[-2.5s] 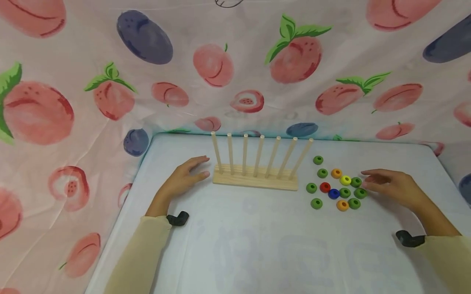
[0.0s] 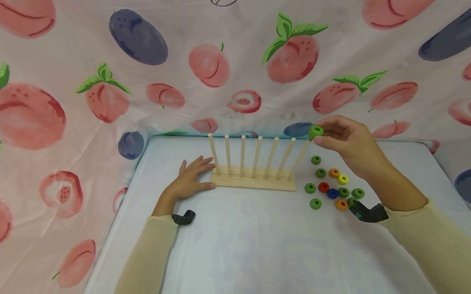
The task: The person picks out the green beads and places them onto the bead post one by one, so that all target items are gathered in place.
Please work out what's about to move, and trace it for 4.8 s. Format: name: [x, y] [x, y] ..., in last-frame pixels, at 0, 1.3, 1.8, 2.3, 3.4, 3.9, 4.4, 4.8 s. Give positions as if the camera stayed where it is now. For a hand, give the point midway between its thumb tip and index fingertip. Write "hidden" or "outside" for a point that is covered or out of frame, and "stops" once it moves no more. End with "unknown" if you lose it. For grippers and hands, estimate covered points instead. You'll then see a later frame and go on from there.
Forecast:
green bead: [316, 132] [277, 140] [276, 142] [265, 176] stops
right hand: [314, 134] [277, 142] [275, 144] [276, 143] [306, 146] [321, 155] [323, 168] [321, 171]

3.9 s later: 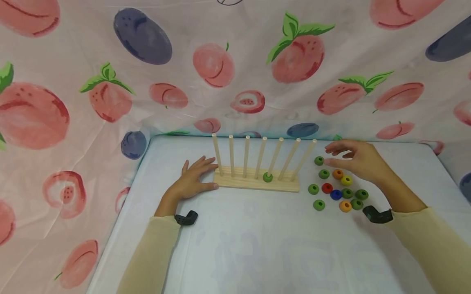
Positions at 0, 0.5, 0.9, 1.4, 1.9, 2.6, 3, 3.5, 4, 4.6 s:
green bead: [324, 174] [324, 174] [324, 174] [323, 173] [325, 173] [327, 170] [327, 162] [326, 148] [326, 135] [307, 130]
right hand: [325, 155] [326, 169] [324, 172] [323, 174] [324, 174] [327, 171] [326, 163] [326, 148] [326, 135] [307, 130]

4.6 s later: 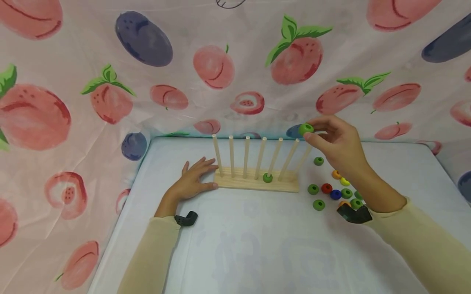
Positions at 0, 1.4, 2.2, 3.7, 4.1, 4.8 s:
green bead: [306, 130] [280, 139] [280, 142] [268, 175] stops
right hand: [306, 131] [282, 141] [281, 143] [281, 143] [290, 140] [323, 126]

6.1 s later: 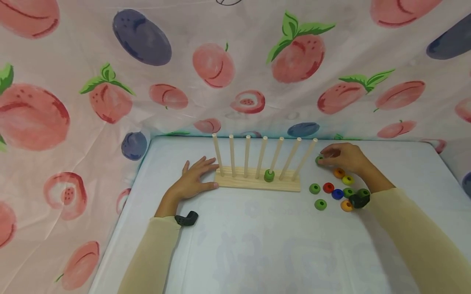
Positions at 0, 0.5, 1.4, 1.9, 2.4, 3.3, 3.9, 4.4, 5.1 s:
green bead: [320, 160] [320, 160] [325, 151] [324, 147] [326, 137] [312, 129] [291, 133] [284, 136] [281, 139]
right hand: [320, 158] [320, 160] [324, 151] [322, 147] [323, 138] [310, 129] [291, 134] [284, 137] [281, 140]

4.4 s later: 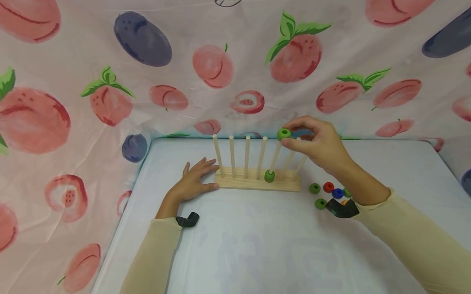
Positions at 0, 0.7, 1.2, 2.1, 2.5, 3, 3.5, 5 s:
green bead: [284, 135] [281, 138] [281, 140] [280, 142] [271, 170] stops
right hand: [283, 135] [281, 139] [281, 141] [281, 142] [281, 142] [287, 143] [308, 155] [315, 189]

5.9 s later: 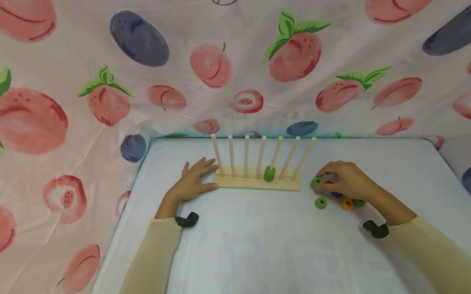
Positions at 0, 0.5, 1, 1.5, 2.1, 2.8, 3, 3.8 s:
green bead: [316, 182] [317, 174] [318, 165] [320, 149] [321, 132] [294, 129] [287, 131] [280, 139]
right hand: [318, 184] [316, 175] [315, 165] [320, 148] [321, 130] [294, 129] [288, 132] [281, 139]

